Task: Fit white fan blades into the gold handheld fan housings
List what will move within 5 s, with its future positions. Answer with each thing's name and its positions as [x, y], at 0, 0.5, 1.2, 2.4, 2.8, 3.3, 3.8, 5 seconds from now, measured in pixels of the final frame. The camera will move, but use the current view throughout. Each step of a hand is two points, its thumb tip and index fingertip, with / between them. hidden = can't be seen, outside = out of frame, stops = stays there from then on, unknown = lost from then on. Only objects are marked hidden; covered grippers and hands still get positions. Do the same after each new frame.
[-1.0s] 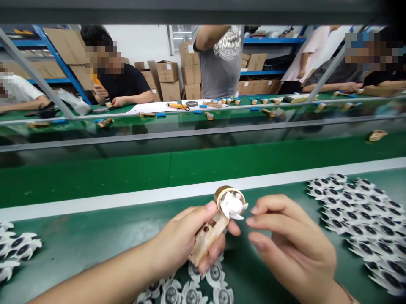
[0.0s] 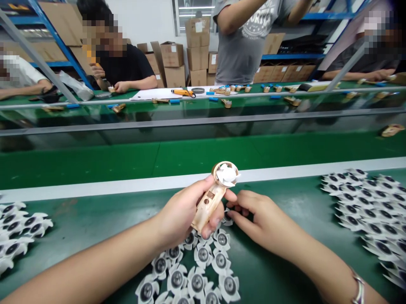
gold fan housing: [213, 197] [213, 198] [233, 201] [230, 206] [232, 206] [168, 149] [150, 153] [102, 158]
white fan blade: [227, 175] [222, 176] [249, 186] [250, 178] [252, 179] hidden hidden [116, 157]
left hand: [211, 174]/[237, 199] [215, 176]/[233, 197] [235, 200]/[238, 215] [221, 185]/[250, 207] [221, 184]/[247, 203] [171, 154]/[168, 153] [183, 165]/[184, 156] [191, 179]/[198, 171]
right hand: [234, 212]/[231, 214] [257, 207]/[253, 205] [236, 227]/[229, 233] [265, 230]/[260, 225] [265, 265]/[232, 234] [253, 240]/[234, 221] [243, 194]/[238, 195] unknown

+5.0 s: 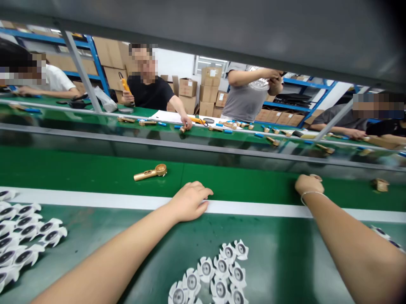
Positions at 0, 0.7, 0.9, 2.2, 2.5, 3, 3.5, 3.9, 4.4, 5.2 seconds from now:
gold fan housing: hidden [201, 187] [202, 185] [265, 228] [269, 235] [274, 245] [299, 270] [300, 272] [300, 272] [195, 176]
white fan blade: [241, 249] [241, 249] [241, 249] [278, 244] [282, 247] [289, 260] hidden hidden hidden hidden
left hand: [208, 203]/[214, 197] [212, 186]/[209, 187] [210, 185]/[207, 187] [241, 249]/[245, 251] [241, 251]/[247, 254] [240, 256]/[246, 250] [246, 261]/[258, 249] [250, 258]/[260, 244] [255, 256]/[263, 245] [196, 183]/[186, 178]

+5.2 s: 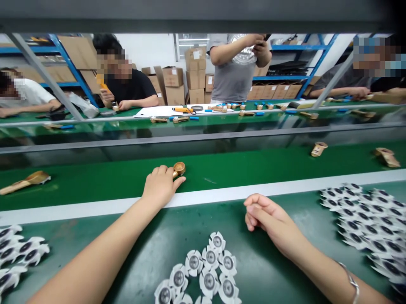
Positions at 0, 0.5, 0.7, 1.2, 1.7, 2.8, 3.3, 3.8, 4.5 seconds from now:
gold fan housing: [176, 171] [92, 183] stops
gold fan housing: [318, 149] [318, 149] [318, 149] [270, 154] [272, 152] [170, 178] [164, 174] [172, 174] [192, 175]
white fan blade: [217, 241] [217, 241] [217, 241] [217, 241] [217, 241] [217, 241] [215, 244] [205, 216] [208, 178]
left hand: [183, 177]/[173, 173] [201, 196]/[204, 183] [199, 194]/[203, 184] [199, 193]/[201, 190] [194, 183]/[195, 181] [183, 167]/[194, 176] [180, 170]/[183, 173] [185, 173]/[188, 176] [197, 186]/[195, 192]
right hand: [249, 206]/[247, 207] [258, 169]/[260, 172] [278, 153]/[283, 152] [280, 152]/[286, 150] [271, 156]/[278, 153] [189, 193]/[173, 184] [224, 231]/[221, 240] [215, 209]/[215, 211] [216, 175]/[210, 162]

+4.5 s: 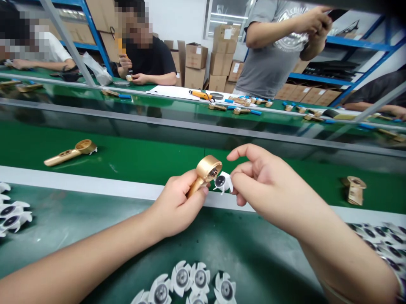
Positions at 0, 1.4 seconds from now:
gold fan housing: [203, 174] [231, 196]
left hand: [205, 187]/[202, 193] [218, 208]/[221, 181]
right hand: [236, 182]/[230, 162] [221, 175]/[214, 162]

